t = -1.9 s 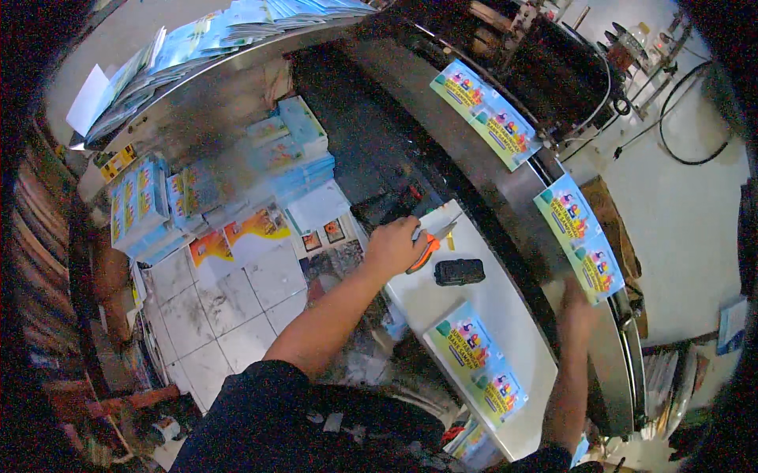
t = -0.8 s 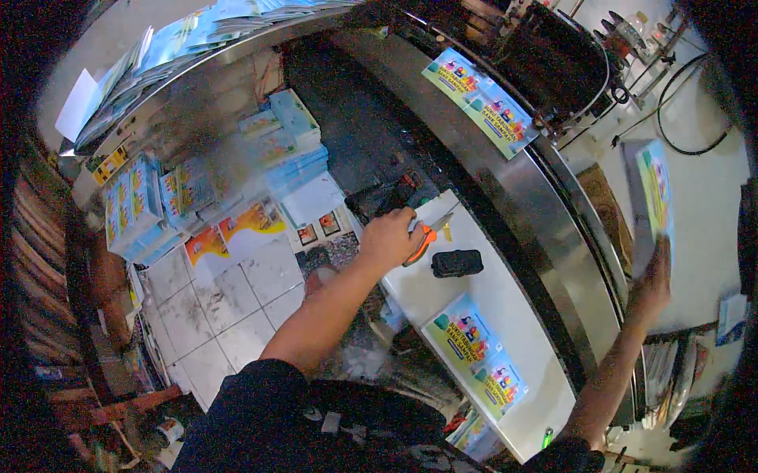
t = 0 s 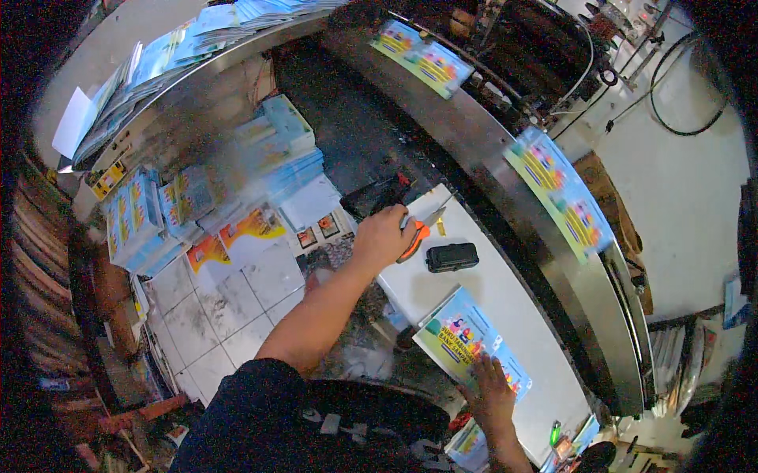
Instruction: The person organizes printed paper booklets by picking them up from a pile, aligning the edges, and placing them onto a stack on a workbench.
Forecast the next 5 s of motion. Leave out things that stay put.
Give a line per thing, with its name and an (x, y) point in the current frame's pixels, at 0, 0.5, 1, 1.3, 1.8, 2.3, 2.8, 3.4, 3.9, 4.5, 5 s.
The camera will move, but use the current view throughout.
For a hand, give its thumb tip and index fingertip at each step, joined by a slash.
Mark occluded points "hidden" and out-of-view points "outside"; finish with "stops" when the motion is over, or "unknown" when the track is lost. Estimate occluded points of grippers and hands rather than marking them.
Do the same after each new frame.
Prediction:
colorful printed booklet: (471, 348) (581, 267) (573, 212) (573, 212) (573, 212) (573, 212) (573, 212) (573, 212) (573, 212) hidden hidden
colorful printed booklet: hidden (477, 349) (477, 349) (471, 344) (470, 345) (467, 344) (609, 215) (464, 91) stops
colorful printed booklet: hidden hidden hidden hidden hidden hidden (474, 353) (474, 353) (471, 347) (638, 206) (588, 233)
right hand: (464, 388)/(480, 361) (624, 291)/(631, 274) (553, 283)/(556, 268) (466, 387)/(485, 356) (462, 394)/(480, 361) (475, 392)/(482, 363) (640, 276)/(645, 250) (524, 323)/(534, 301) (463, 387)/(483, 352) (642, 255)/(646, 234) (558, 293)/(562, 283)

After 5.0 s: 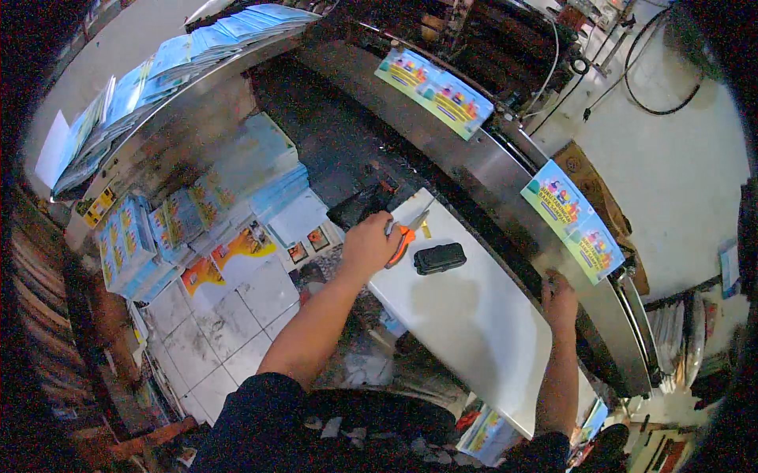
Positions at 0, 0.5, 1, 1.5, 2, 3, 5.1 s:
colorful printed booklet: (573, 221) (573, 221) (497, 134) (498, 133) (498, 135) (511, 357) (482, 405)
left hand: (398, 227)/(387, 220) (399, 228)/(387, 221) (396, 226)/(385, 219) (396, 226)/(385, 219) (396, 225)/(385, 218) (448, 373)/(446, 328) (461, 439)/(478, 415)
right hand: (549, 283)/(552, 272) (525, 294)/(535, 291) (518, 174)/(544, 143) (533, 177)/(548, 147) (553, 179)/(555, 171) (522, 420)/(514, 419) (461, 432)/(462, 424)

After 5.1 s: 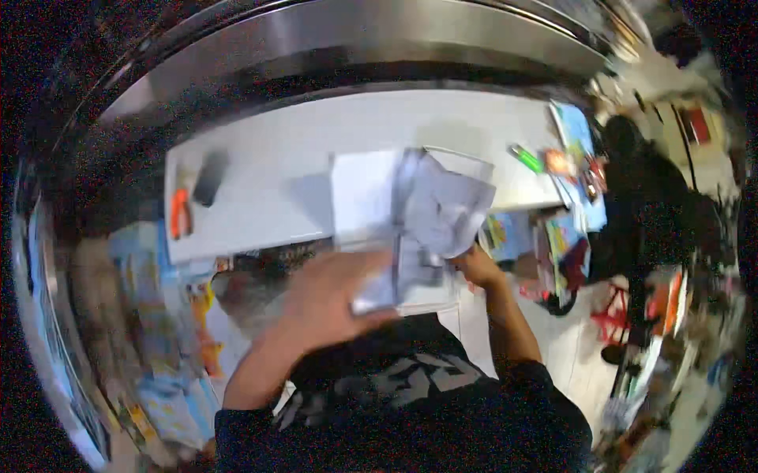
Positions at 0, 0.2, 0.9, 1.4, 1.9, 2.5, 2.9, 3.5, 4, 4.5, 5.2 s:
colorful printed booklet: (409, 227) (468, 275) (485, 227) hidden hidden hidden hidden hidden hidden hidden hidden
left hand: (385, 300)/(377, 260) (315, 226)/(309, 194) (245, 222)/(237, 197) (217, 282)/(212, 279) (258, 286)/(252, 282) (230, 267)/(227, 271) (226, 267)/(228, 273) (230, 267)/(232, 273) (231, 275)/(229, 279) (247, 271)/(238, 270) (237, 262)/(236, 264)
right hand: (443, 257)/(440, 247) (485, 303)/(488, 296) (476, 235)/(479, 234) (443, 239)/(444, 230) (320, 172)/(339, 175) (333, 159)/(351, 162) (334, 155)/(352, 161) (320, 153)/(340, 155) (295, 165)/(319, 164) stops

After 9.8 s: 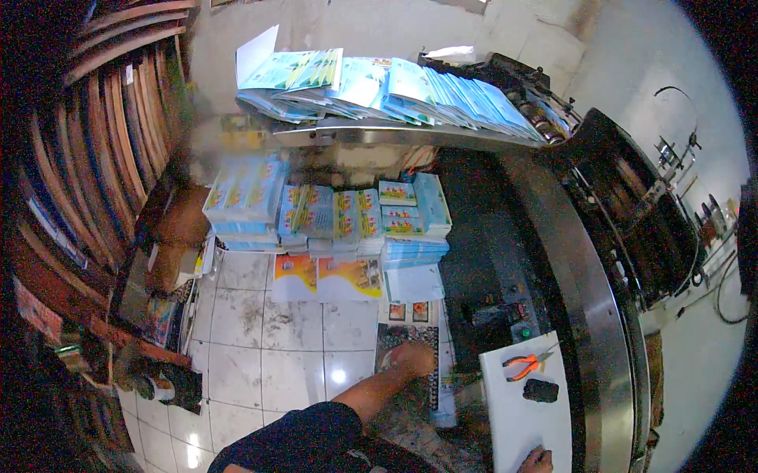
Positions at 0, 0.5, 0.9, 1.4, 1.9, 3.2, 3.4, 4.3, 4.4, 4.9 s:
stack of blue booklets: (432, 202) (432, 202) (432, 202) (432, 202) (432, 202) (432, 202) (435, 204) (432, 203) (431, 202) (413, 219)
left hand: (430, 363)/(423, 360) (427, 355)/(423, 348) (320, 403)/(308, 405) (315, 363)/(307, 368) (248, 305)/(244, 310) (409, 210)/(402, 220) (422, 204)/(415, 217) (434, 195)/(427, 201) (432, 194)/(426, 199) (378, 225)/(374, 230)
right hand: (541, 445)/(537, 454) (540, 445)/(536, 453) (532, 447)/(529, 454) (502, 443)/(503, 441) (489, 424)/(501, 420) (421, 405)/(444, 420) (389, 373)/(408, 381) (374, 366)/(388, 368) (376, 369)/(391, 371) (438, 446)/(461, 462)

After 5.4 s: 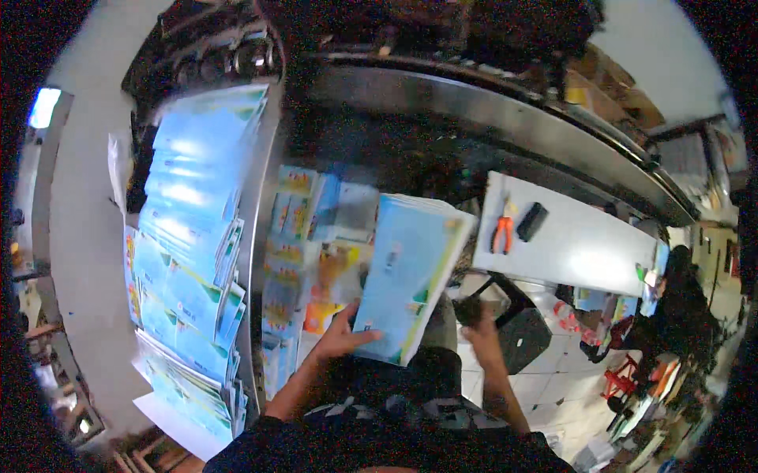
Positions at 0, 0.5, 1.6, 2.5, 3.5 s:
stack of blue booklets: (411, 278) (601, 318) (651, 240) (582, 250) (577, 236)
left hand: (379, 331)/(375, 302) (511, 330)/(527, 281) (583, 229)/(578, 246) (564, 249)/(556, 231) (554, 253)/(538, 213)
right hand: (467, 328)/(479, 300) (535, 311)/(534, 282) (636, 274)/(648, 262) (614, 252)/(617, 236) (598, 250)/(601, 235)

